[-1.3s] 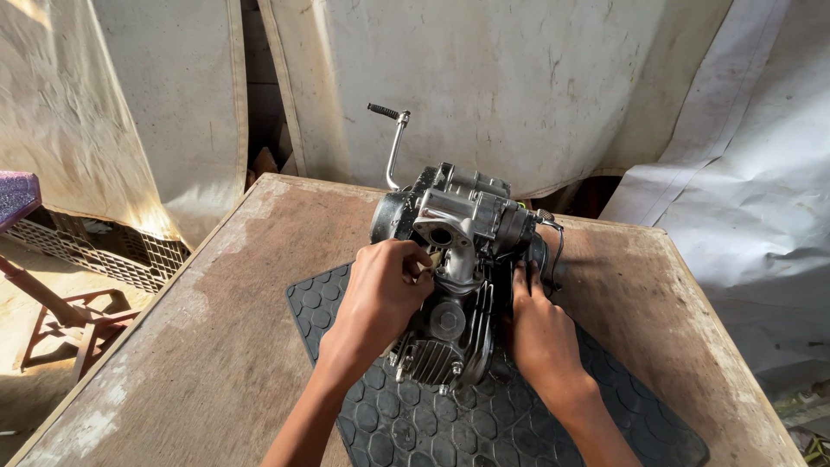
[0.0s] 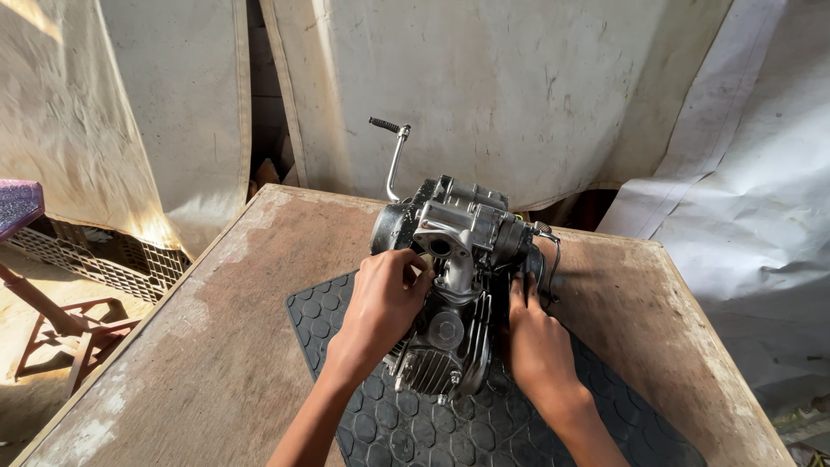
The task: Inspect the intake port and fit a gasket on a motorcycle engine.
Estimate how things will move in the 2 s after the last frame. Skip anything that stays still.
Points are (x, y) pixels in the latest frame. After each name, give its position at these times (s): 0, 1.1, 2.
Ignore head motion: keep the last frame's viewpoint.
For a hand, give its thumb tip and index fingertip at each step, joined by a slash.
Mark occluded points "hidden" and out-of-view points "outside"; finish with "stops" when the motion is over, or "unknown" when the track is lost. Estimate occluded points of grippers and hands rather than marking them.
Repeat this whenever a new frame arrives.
left hand: (427, 280)/(422, 276) (426, 283)/(424, 274) (417, 296)/(416, 288)

